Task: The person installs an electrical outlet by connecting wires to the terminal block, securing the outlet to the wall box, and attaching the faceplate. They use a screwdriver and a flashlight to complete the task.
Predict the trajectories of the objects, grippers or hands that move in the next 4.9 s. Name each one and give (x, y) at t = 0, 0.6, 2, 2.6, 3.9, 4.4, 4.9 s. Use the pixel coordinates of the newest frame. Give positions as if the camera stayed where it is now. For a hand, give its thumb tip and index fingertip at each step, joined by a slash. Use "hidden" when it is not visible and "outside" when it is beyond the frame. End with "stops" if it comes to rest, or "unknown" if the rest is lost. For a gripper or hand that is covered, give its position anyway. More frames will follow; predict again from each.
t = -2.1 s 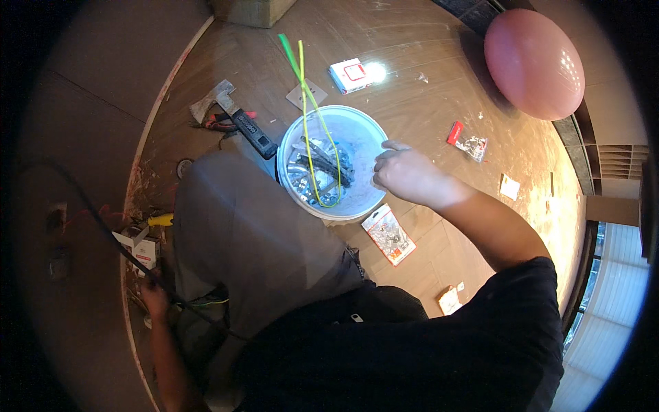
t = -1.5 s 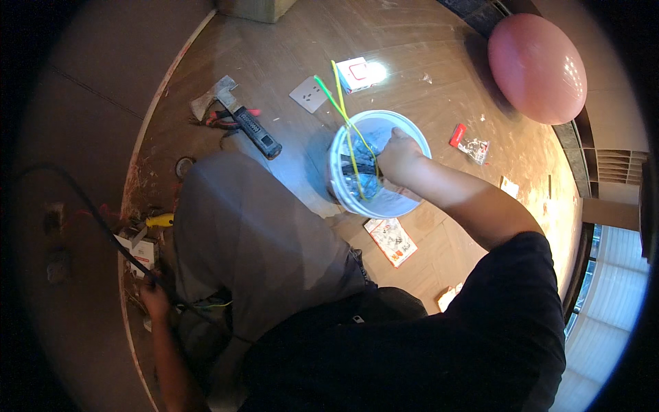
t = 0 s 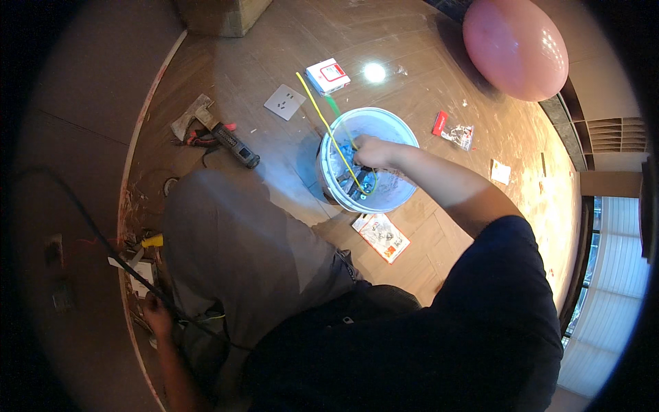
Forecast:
yellow-handled screwdriver: (148, 242) (148, 242) (148, 242) (148, 242) (148, 242) (161, 220) (136, 254)
small metal screw: hidden hidden hidden hidden (172, 287) (96, 293) (95, 293)
left hand: (156, 298)/(157, 295) (156, 295)/(158, 294) (156, 293)/(159, 293) (155, 292)/(158, 292) (169, 288)/(180, 278) (97, 299)/(99, 290) (95, 300)/(100, 294)
right hand: (360, 158)/(354, 154) (382, 166)/(361, 158) (343, 168)/(342, 149) (379, 169)/(373, 167) (177, 293)/(176, 281) (181, 227)/(176, 222) (140, 261)/(137, 257)

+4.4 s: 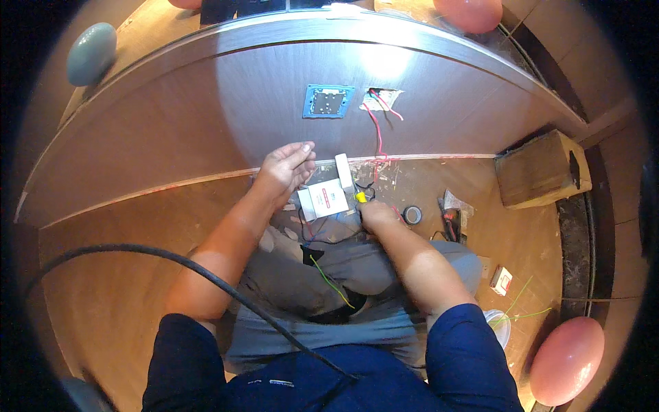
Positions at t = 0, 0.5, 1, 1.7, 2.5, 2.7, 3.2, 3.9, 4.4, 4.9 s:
yellow-handled screwdriver: (360, 196) (400, 218) (343, 189) (344, 192) (335, 174) (332, 169) (344, 165) (318, 163) (330, 166) (327, 161)
small metal screw: (311, 145) (316, 148) (289, 142) (291, 137) (317, 113) (314, 111) (319, 112) (311, 106) (312, 106) hidden
left hand: (307, 148)/(313, 149) (308, 146)/(315, 153) (281, 135)/(292, 141) (287, 134)/(298, 139) (312, 109)/(324, 114) (304, 110)/(316, 116) (314, 136)/(314, 106) (303, 126)/(304, 115) (340, 151)/(343, 167) (311, 97)/(347, 118)
right hand: (366, 221)/(365, 213) (419, 237)/(402, 222) (356, 200)/(345, 183) (359, 201)/(348, 190) (336, 198)/(341, 171) (333, 195)/(338, 168) (345, 187)/(349, 164) (315, 181)/(323, 158) (335, 173)/(335, 159) (321, 178)/(329, 154)

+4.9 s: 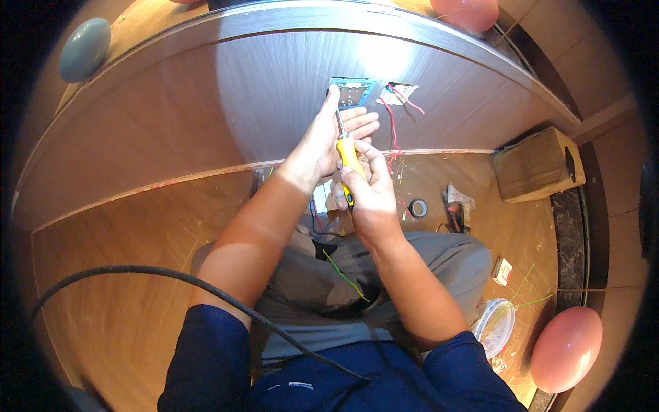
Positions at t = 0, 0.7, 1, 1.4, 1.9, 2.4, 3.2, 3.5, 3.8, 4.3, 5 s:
yellow-handled screwdriver: (347, 152) (344, 153) (347, 155) (354, 155) (356, 153) (364, 160) (349, 158) (351, 156) (360, 167) (368, 180) (378, 192)
left hand: (329, 88)/(362, 112) (326, 81)/(365, 104) (329, 80)/(366, 104) (330, 76)/(365, 100) (333, 78)/(364, 102) (325, 77)/(362, 99) (319, 72)/(358, 98) (318, 72)/(357, 98) (319, 73)/(357, 98) (322, 73)/(368, 98) (332, 132)/(341, 133)
right hand: (344, 168)/(350, 145) (341, 171)/(352, 152) (344, 172)/(357, 153) (347, 180)/(362, 150) (360, 180)/(369, 154) (369, 193)/(378, 169) (348, 192)/(359, 169) (351, 190)/(363, 166) (365, 201)/(372, 177) (375, 214)/(383, 189) (384, 227)/(390, 201)

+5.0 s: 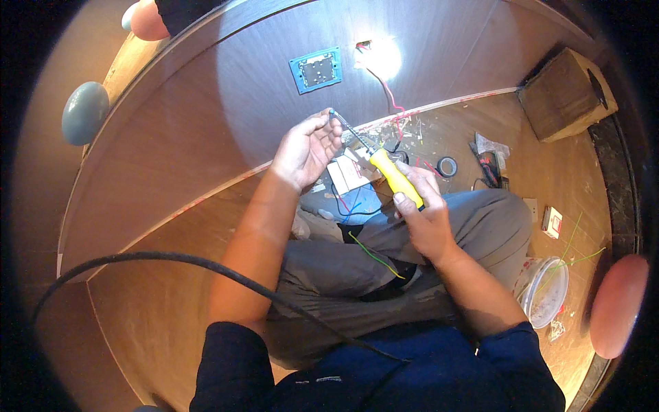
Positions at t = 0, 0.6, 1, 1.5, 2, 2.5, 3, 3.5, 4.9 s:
yellow-handled screwdriver: (383, 163) (376, 168) (374, 168) (347, 141) (332, 131) (324, 130) (323, 129) (325, 124) (332, 122)
small metal screw: (332, 112) (324, 121) (322, 119) (314, 86) (308, 78) (308, 79) (308, 75) (306, 74) (314, 75)
left hand: (320, 113)/(330, 112) (313, 118)/(314, 108) (316, 116)/(317, 105) (304, 85)/(313, 84) (302, 81)/(310, 81) (299, 80)/(308, 80) (301, 79)/(312, 80) (299, 79)/(314, 79) (307, 80)/(323, 77)
right hand: (398, 199)/(400, 169) (394, 201)/(392, 174) (395, 197)/(390, 174) (362, 184)/(361, 147) (343, 175)/(339, 140) (327, 171)/(325, 139) (326, 169)/(325, 137) (331, 165)/(326, 132) (341, 156)/(345, 118)

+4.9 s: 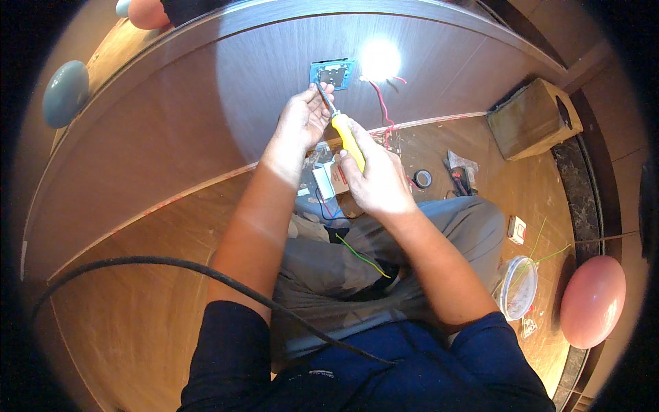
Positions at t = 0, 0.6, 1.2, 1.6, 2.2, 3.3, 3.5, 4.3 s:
left hand: (310, 86)/(324, 85) (310, 90)/(332, 95) (321, 88)/(335, 107) (324, 87)/(335, 106) (323, 87)/(333, 106) (321, 61)/(333, 91) (320, 60)/(330, 88) (338, 60)/(331, 83)
right hand: (347, 156)/(352, 123) (336, 150)/(341, 129) (337, 144)/(344, 115) (336, 154)/(347, 124) (339, 151)/(336, 132) (327, 150)/(339, 120) (335, 161)/(349, 123) (345, 167)/(348, 137)

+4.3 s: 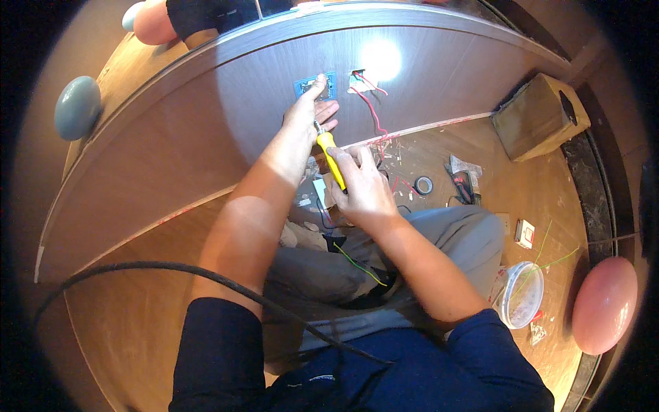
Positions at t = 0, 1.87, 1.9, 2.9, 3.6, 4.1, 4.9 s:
yellow-handled screwdriver: (326, 143) (336, 142) (335, 142) (343, 138) (347, 135) (343, 138) (333, 138)
left hand: (325, 74)/(325, 96) (337, 78)/(336, 94) (337, 78)/(334, 94) (342, 81)/(337, 96) (339, 76)/(339, 96) (335, 78)/(337, 92) (337, 79)/(333, 94)
right hand: (334, 179)/(336, 150) (343, 159)/(348, 127) (343, 158)/(345, 127) (355, 148)/(350, 140) (351, 153)/(357, 129) (358, 142)/(344, 145) (336, 148)/(339, 134)

